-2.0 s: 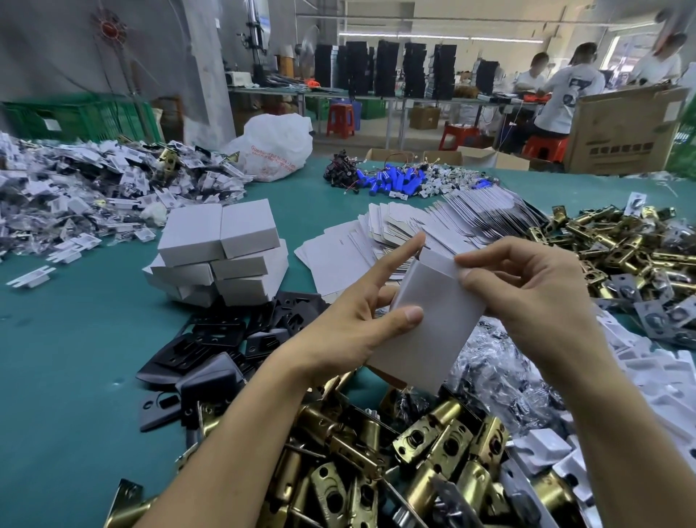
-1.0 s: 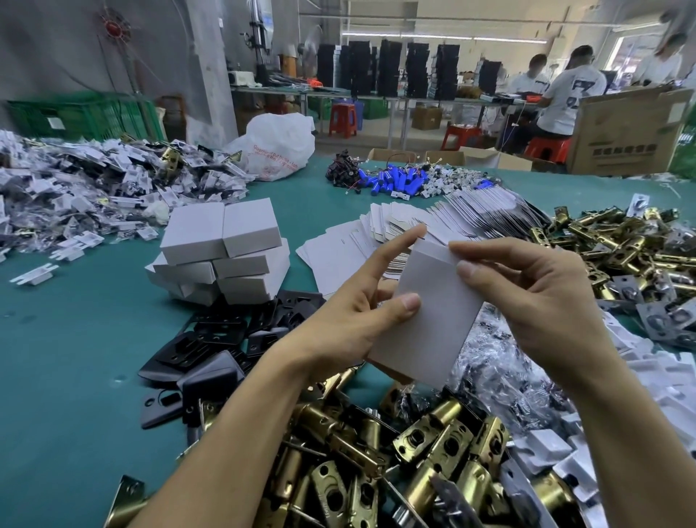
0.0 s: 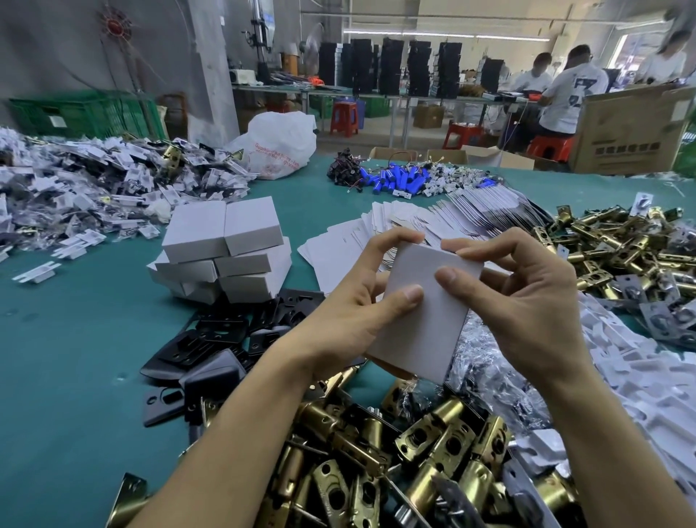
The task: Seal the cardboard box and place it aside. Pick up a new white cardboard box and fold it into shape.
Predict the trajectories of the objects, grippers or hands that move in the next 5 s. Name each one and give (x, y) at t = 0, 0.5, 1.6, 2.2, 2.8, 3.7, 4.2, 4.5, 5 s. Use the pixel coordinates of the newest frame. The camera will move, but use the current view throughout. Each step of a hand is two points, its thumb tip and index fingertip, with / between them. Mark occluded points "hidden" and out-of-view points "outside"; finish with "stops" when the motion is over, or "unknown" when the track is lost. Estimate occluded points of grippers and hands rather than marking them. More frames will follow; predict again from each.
white cardboard box: (424, 311) (427, 296) (202, 211) stops
white cardboard box: (334, 258) (334, 258) (334, 258) (341, 255) (342, 250) (418, 258) (368, 265) (352, 269) (353, 274)
left hand: (421, 285)/(423, 238) (428, 274)/(406, 214) (224, 203)/(225, 223) (363, 289)/(344, 271) (343, 266)/(316, 258) (398, 271)/(385, 281) (357, 216)/(401, 258) (333, 209)/(402, 246) (350, 218)/(419, 263)
right hand: (447, 276)/(463, 259) (453, 260)/(451, 236) (397, 305)/(386, 288) (397, 318)/(386, 307) (392, 322)/(384, 314) (404, 297)/(436, 250) (383, 335)/(402, 254) (375, 347)/(384, 268) (365, 314)/(375, 260)

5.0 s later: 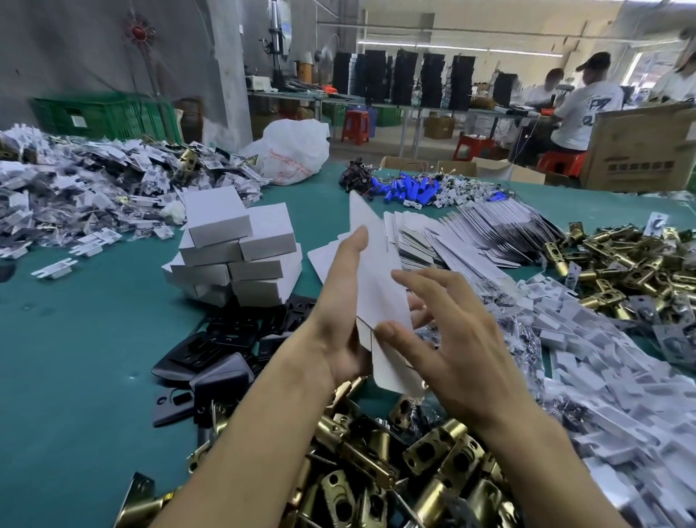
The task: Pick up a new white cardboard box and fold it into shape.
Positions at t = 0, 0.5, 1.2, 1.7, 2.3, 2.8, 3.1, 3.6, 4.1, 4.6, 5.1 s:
white cardboard box: (378, 288) (375, 289) (380, 282) (380, 273) (408, 287) (400, 282) (422, 292) (418, 299) (417, 319) (429, 328) (437, 339)
left hand: (366, 228)/(433, 276) (358, 230)/(428, 285) (410, 237)/(369, 233) (425, 230)/(380, 229) (408, 235)/(394, 230) (434, 246)/(386, 213) (442, 262)/(392, 214) (440, 259)/(403, 216) (444, 271)/(412, 239) (460, 286)/(423, 255) (477, 306)/(450, 272)
right hand: (379, 324)/(389, 271) (399, 340)/(371, 278) (431, 310)/(399, 268) (379, 316)/(386, 258) (416, 302)/(414, 223) (397, 299)/(427, 226) (440, 279)/(459, 212) (411, 297)/(455, 211) (436, 305)/(434, 270) (474, 277)/(495, 201) (467, 276)/(492, 274)

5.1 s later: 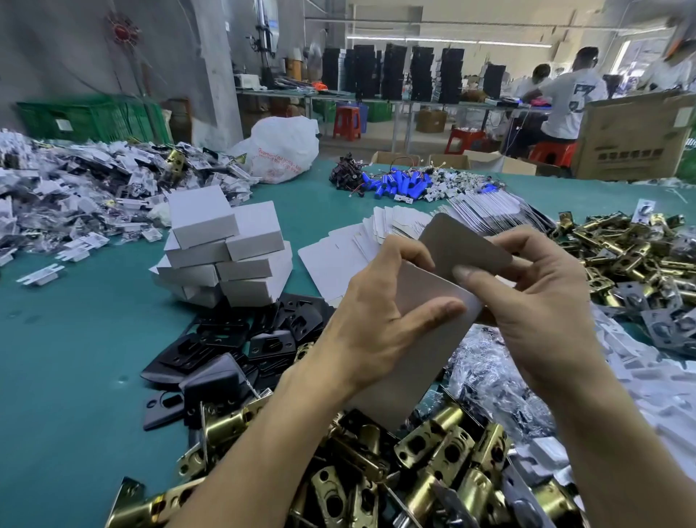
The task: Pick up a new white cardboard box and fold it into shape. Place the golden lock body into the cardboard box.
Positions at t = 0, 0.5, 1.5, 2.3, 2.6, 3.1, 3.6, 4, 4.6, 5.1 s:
white cardboard box: (419, 332) (410, 331) (401, 332) (394, 332) (394, 322) (407, 257) (380, 273) (411, 307) (318, 250) (292, 241)
left hand: (462, 299)/(434, 265) (453, 289)/(404, 231) (442, 284)/(405, 236) (429, 273)/(396, 254) (422, 246)/(403, 245) (357, 216)/(386, 257) (404, 245)/(383, 234) (444, 338)/(430, 260) (370, 248)/(306, 217) (341, 227)/(296, 221)
right hand: (452, 269)/(475, 266) (461, 273)/(443, 265) (444, 283)/(427, 251) (437, 297)/(422, 267) (436, 297)/(418, 262) (432, 298)/(435, 252) (409, 277)/(407, 271) (410, 309)/(414, 235) (384, 355)/(373, 330) (326, 393)/(299, 365)

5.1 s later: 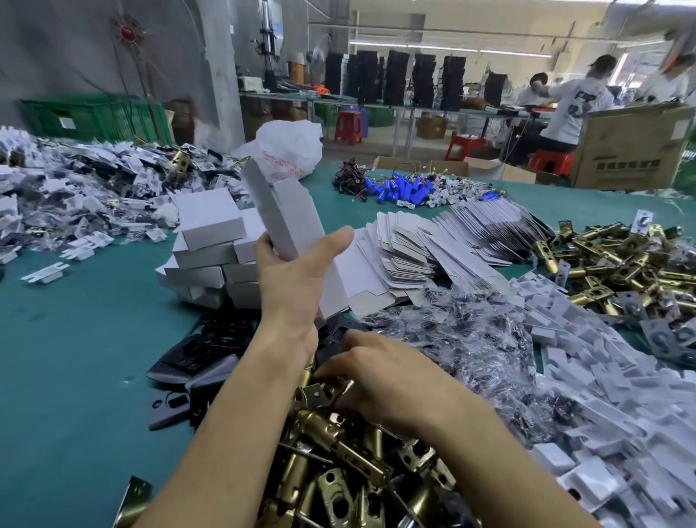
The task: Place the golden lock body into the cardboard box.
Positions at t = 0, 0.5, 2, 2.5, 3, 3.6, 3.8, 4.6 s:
white cardboard box: (301, 245) (303, 244) (321, 244) hidden hidden (388, 314) (369, 282) (395, 299)
golden lock body: hidden (328, 392) (410, 307) hidden hidden hidden hidden hidden
left hand: (350, 233)/(304, 225) (350, 233)/(299, 226) (370, 231)/(343, 218) unknown
right hand: (331, 396)/(304, 367) (296, 405)/(308, 386) (405, 297)/(420, 292) unknown

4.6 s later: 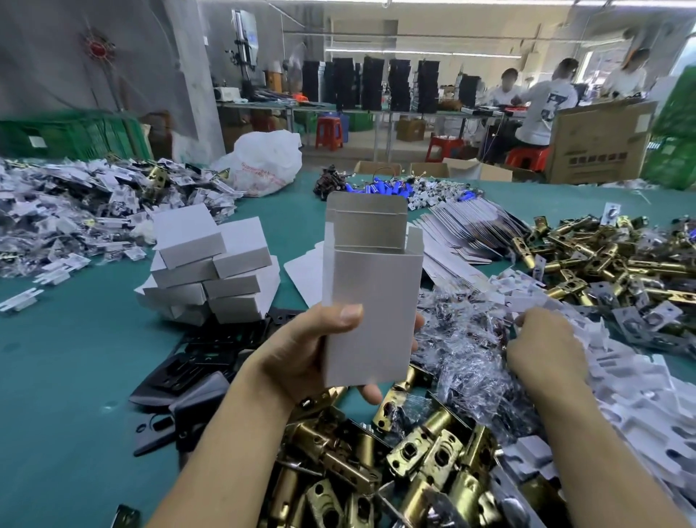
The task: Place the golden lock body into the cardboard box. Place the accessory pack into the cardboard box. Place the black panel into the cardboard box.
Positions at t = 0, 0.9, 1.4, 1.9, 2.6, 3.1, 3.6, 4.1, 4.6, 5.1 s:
white cardboard box: (371, 307) (379, 324) (390, 331) (390, 336) (364, 304) (358, 320) (352, 338) (382, 346) (390, 347) (382, 349)
golden lock body: hidden (363, 317) hidden hidden hidden hidden hidden (388, 334) hidden hidden
small white plastic insert: hidden (451, 248) (434, 270) (419, 296) hidden hidden hidden hidden hidden hidden
black panel: hidden hidden hidden hidden hidden hidden hidden (473, 222) (455, 262) (399, 289)
left hand: (372, 312)/(416, 290) (391, 412)/(438, 339) (401, 406)/(423, 341) (405, 399)/(423, 330) (389, 332)/(400, 297) unknown
right hand: (532, 347)/(525, 341) (450, 250)/(449, 249) (449, 267)/(445, 246) (436, 289)/(418, 290) (449, 273)/(450, 265) unknown

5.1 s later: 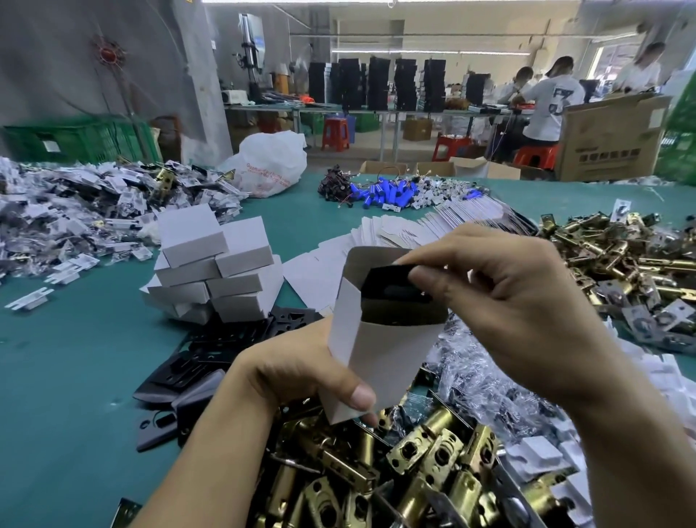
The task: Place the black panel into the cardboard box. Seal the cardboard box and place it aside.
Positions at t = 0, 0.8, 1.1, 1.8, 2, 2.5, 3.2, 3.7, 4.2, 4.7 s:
white cardboard box: (381, 346) (369, 334) (367, 332) (367, 319) (351, 304) (357, 312) (376, 347) (371, 345) (377, 349) (370, 318)
black panel: (396, 285) (375, 297) (369, 295) hidden hidden hidden hidden hidden hidden hidden
clear accessory pack of screws: hidden hidden hidden hidden hidden (448, 335) (385, 288) (366, 299) (369, 309) hidden
left hand: (371, 399)/(408, 347) (374, 409)/(408, 346) (371, 382)/(413, 323) (380, 384)/(407, 311) (370, 355)/(388, 293) (370, 366)/(400, 306) (385, 398)/(422, 354) (377, 397)/(422, 328) (374, 403)/(418, 344) (370, 326)/(413, 308)
right hand: (411, 280)/(392, 267) (402, 280)/(372, 280) (401, 305)/(352, 266) (439, 261)/(427, 262) (453, 311)/(449, 313) (451, 340)/(446, 329) (404, 268)/(390, 255) (377, 293)/(388, 337) (371, 300)/(376, 312) (400, 277)/(413, 222)

